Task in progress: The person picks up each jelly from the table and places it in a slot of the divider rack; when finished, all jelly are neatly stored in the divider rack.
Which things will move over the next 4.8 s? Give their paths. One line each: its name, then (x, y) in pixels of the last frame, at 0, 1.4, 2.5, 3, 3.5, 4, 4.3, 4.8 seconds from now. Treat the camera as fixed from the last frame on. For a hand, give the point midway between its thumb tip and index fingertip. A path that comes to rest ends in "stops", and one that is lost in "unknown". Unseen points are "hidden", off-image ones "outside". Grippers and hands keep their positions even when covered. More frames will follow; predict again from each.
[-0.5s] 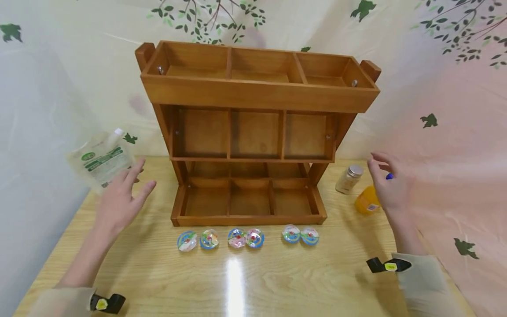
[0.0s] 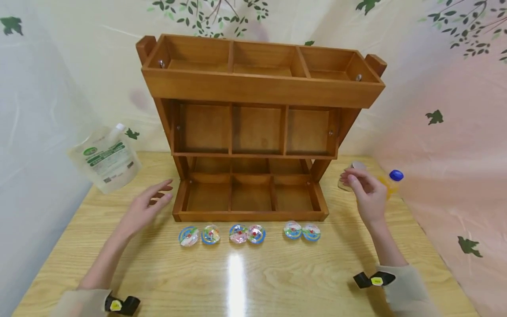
jelly cup with blue lid: (311, 232) (311, 231) (316, 222) (308, 204) (282, 192) (250, 185) (230, 187) (204, 190)
right hand: (348, 174) (308, 233) (313, 224) (306, 206) (280, 194) (248, 188) (227, 189) (202, 193)

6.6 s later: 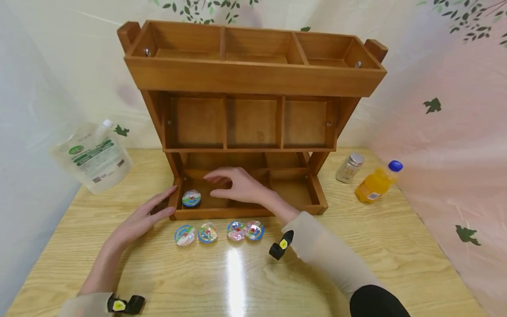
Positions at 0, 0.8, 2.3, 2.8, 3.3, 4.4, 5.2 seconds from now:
jelly cup with blue lid: (290, 225) (290, 225) (291, 225) (290, 225) (291, 226) (266, 196) (226, 181)
right hand: (209, 187) (250, 201) (290, 225) (289, 227) (288, 228) (261, 200) (221, 184)

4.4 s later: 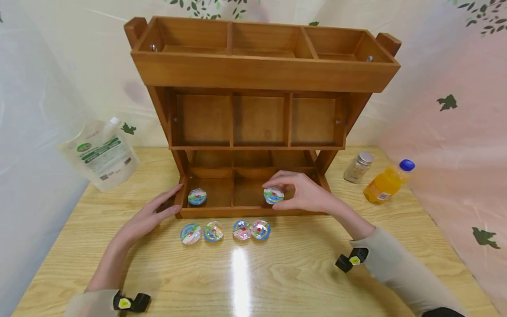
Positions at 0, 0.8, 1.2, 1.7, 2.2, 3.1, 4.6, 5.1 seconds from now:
jelly cup with blue lid: (273, 195) (232, 180) (219, 181) (216, 184) stops
right hand: (268, 199) (227, 183) (215, 184) (212, 188) (213, 189) (227, 187) (257, 232) (256, 232)

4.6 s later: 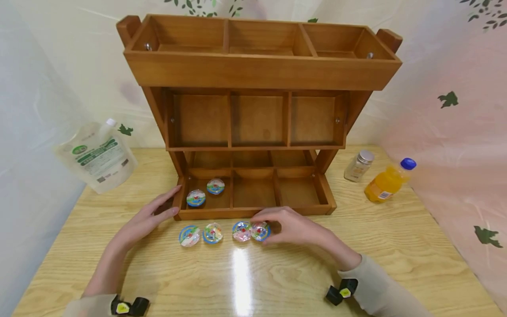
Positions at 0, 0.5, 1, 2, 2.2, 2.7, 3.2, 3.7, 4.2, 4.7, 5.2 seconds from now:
pink jelly cup: (261, 232) (261, 232) (265, 228) (257, 192) (253, 184) (246, 182) stops
right hand: (256, 233) (256, 233) (259, 230) (252, 193) (248, 186) (241, 183) (241, 185) (241, 185) (240, 185) (243, 178) (253, 183)

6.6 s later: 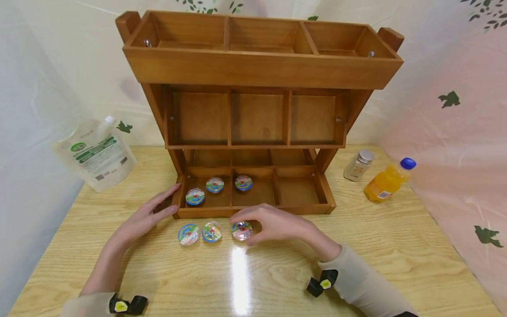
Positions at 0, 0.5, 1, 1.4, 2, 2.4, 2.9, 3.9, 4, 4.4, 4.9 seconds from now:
pink jelly cup: (242, 231) (242, 231) (241, 231) (242, 226) (255, 198) (262, 189) stops
right hand: (238, 234) (238, 235) (238, 234) (238, 228) (251, 200) (258, 190) (260, 190) (257, 193) (257, 193) (256, 190) (244, 180)

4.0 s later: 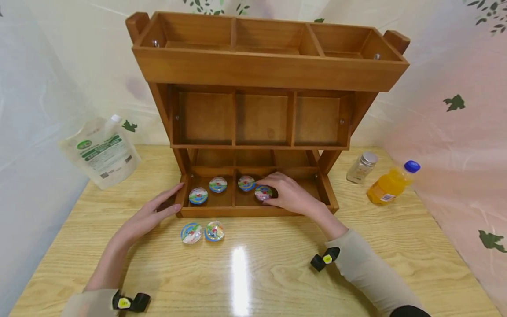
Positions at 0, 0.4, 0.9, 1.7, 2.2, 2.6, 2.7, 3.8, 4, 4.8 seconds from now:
yellow jelly cup: (215, 232) (215, 232) (215, 232) (215, 232) (215, 232) (214, 232) (214, 232) (231, 223) (246, 215) (290, 188)
right hand: (260, 194) (259, 191) (247, 180) (211, 214) (209, 230) (209, 234) (209, 234) (227, 225) (241, 218) (285, 190)

